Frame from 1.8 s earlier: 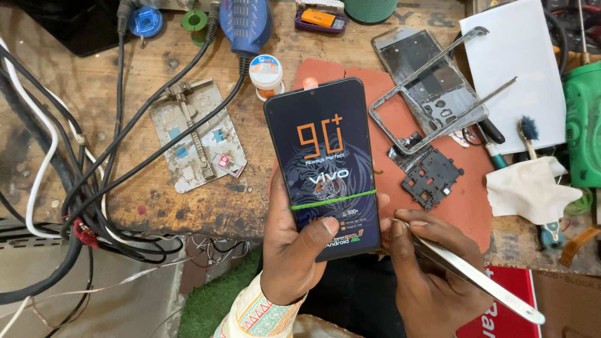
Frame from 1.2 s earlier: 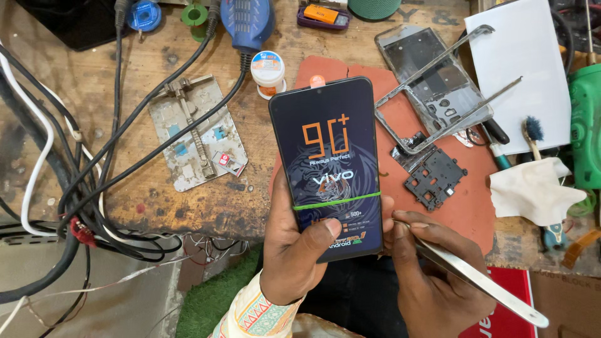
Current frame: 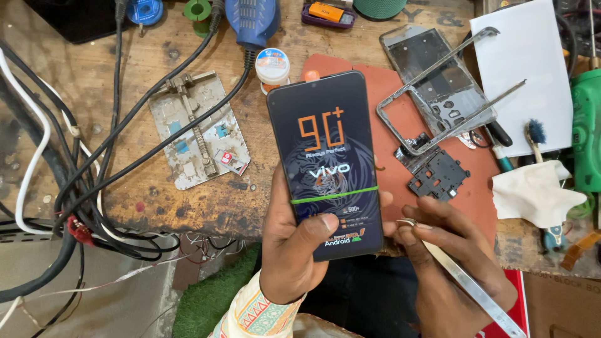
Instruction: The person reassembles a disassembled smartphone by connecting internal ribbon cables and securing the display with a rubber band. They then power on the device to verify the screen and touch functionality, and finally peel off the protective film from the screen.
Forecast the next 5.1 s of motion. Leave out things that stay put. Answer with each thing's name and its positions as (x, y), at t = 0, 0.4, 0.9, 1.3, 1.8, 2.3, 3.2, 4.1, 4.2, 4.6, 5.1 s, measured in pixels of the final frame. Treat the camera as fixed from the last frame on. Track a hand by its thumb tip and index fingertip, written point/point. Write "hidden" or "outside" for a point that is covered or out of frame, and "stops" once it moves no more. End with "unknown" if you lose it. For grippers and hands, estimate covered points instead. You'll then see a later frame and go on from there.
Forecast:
curved metal tweezers: (465, 280) (473, 276) (437, 280) (426, 273) (422, 271) (424, 273) (421, 272) (416, 265) (424, 269) (425, 269) (421, 276)
left hand: (333, 217)/(316, 144) (326, 211)/(313, 142) (317, 205)/(308, 143) (330, 220)/(311, 146) (334, 211)/(324, 146) (336, 204)/(328, 145) stops
right hand: (406, 234)/(420, 230) (420, 236)/(431, 225) (416, 254)/(423, 241) (402, 256)/(409, 242) (394, 255)/(402, 237) (395, 252)/(406, 235) (395, 255)/(403, 236) (395, 250)/(404, 233) (398, 251)/(406, 234) (398, 250)/(407, 234) (394, 256)/(404, 240)

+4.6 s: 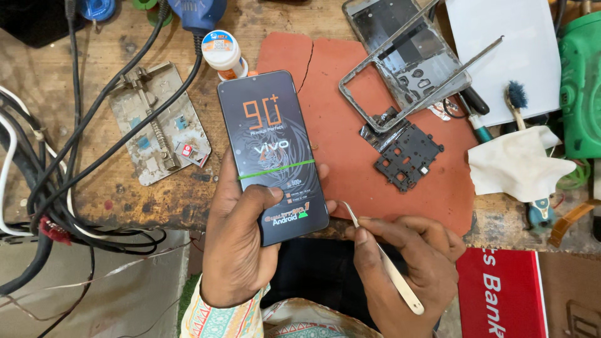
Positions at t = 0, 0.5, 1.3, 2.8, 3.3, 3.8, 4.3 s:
right hand: (356, 237)/(365, 220) (354, 244)/(363, 227) (353, 243)/(362, 225) (360, 244)/(368, 227) (358, 243)/(366, 228) (356, 247)/(365, 231) (357, 248)/(365, 233)

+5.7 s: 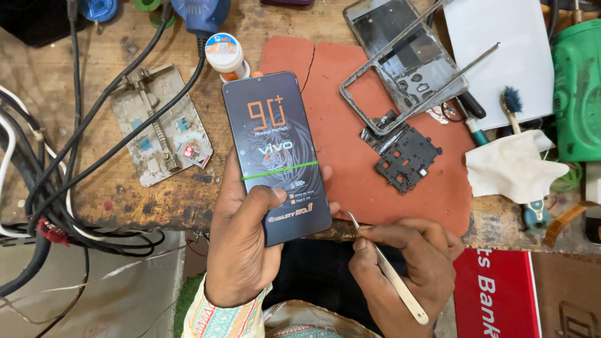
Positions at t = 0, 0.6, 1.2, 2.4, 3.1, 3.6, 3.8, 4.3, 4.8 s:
smartphone with green rubber band: (277, 158) (280, 156) (278, 155) (272, 154) (271, 156) (268, 157) stops
curved metal tweezers: (387, 267) (385, 263) (390, 255) (383, 256) (371, 254) (369, 256) (365, 252) stops
left hand: (280, 194)/(272, 128) (282, 193)/(272, 126) (280, 195)/(274, 130) (272, 193)/(268, 129) (269, 196)/(268, 129) (268, 200)/(264, 127) (265, 198)/(262, 128) stops
right hand: (359, 247)/(368, 233) (357, 242)/(369, 228) (371, 230)/(378, 218) (366, 238)/(379, 225) (356, 230)/(366, 219) (351, 229)/(359, 212) (352, 228)/(359, 214) (341, 254)/(378, 229) (360, 242)/(363, 230)

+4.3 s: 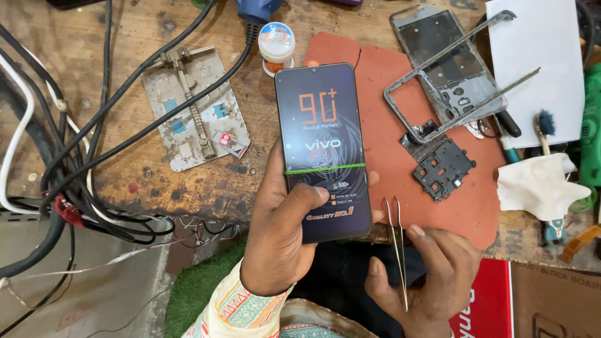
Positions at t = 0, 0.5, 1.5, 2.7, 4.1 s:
right hand: (373, 254)/(416, 232) (389, 244)/(400, 233) (388, 243)/(394, 241) (392, 245)/(397, 233) (384, 254)/(389, 241)

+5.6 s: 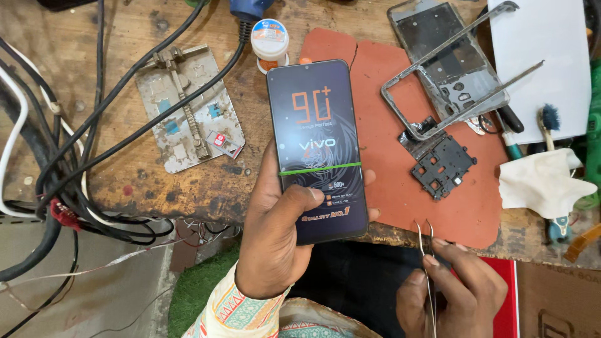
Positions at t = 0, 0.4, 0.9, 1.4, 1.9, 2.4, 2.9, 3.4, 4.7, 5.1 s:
smartphone with green rubber band: (317, 152) (316, 153) (314, 153) (316, 154) (315, 154) (314, 153) (314, 150) (314, 107) (227, 49) (218, 26)
curved metal tweezers: (429, 280) (430, 279) (428, 279) (416, 273) (404, 269) (401, 266) (401, 262) (401, 221) (337, 102) (316, 94)
left hand: (316, 195)/(311, 123) (315, 198)/(310, 125) (314, 195)/(311, 126) (316, 196)/(311, 125) (316, 195)/(312, 126) (316, 194)/(310, 126) (316, 189)/(308, 121) (313, 140)/(314, 83) (230, 67)/(225, 32) (219, 43)/(214, 8)
right hand: (422, 268)/(430, 259) (425, 265)/(432, 256) (418, 260)/(427, 240) (404, 244)/(419, 241) (389, 257)/(411, 254) (385, 256)/(407, 252) (387, 248)/(407, 244) (389, 201)/(400, 195) (317, 91)/(312, 88) (296, 89)/(297, 80)

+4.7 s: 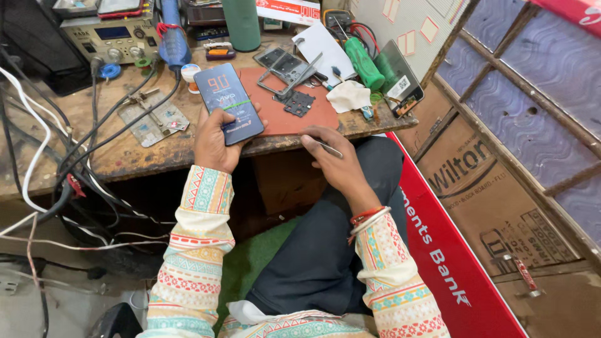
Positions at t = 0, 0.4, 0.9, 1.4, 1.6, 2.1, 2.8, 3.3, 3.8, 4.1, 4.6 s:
smartphone with green rubber band: (228, 103) (221, 85) (234, 166) (255, 211) (278, 224) (289, 218) (299, 223) stops
curved metal tweezers: (325, 146) (302, 144) (346, 229) (410, 280) (430, 289) (425, 282) (400, 292) (398, 290) (402, 293) (396, 292) (405, 299)
left hand: (230, 118)/(227, 89) (221, 99)/(218, 70) (237, 188)/(234, 147) (270, 251)/(251, 186) (288, 261)/(270, 193) (293, 260)/(283, 186) (298, 262)/(292, 191) (298, 262)/(289, 189) (298, 263)/(289, 189) (299, 263)/(291, 190) (298, 262)/(293, 194)
right hand: (306, 138)/(303, 134) (283, 141)/(286, 132) (326, 223)/(324, 209) (383, 256)/(397, 247) (407, 264)/(421, 258) (399, 259)/(417, 257) (377, 271)/(391, 272) (381, 265)/(394, 268) (381, 262)/(395, 263) (382, 266)/(393, 253) (392, 272)/(398, 261)

